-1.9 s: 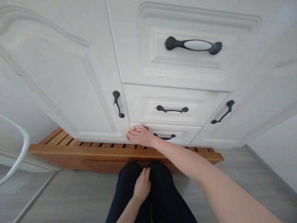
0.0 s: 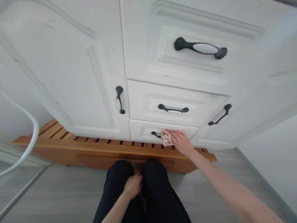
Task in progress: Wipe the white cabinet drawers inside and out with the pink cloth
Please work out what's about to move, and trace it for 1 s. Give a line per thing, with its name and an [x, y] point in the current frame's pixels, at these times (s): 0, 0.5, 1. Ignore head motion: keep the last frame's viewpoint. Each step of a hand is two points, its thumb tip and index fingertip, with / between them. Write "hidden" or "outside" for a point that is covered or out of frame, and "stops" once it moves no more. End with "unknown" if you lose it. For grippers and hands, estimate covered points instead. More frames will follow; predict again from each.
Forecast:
pink cloth: [170, 137] [158, 148] [137, 137]
right hand: [174, 140]/[168, 134] [161, 150]/[155, 147] [138, 142]/[126, 140]

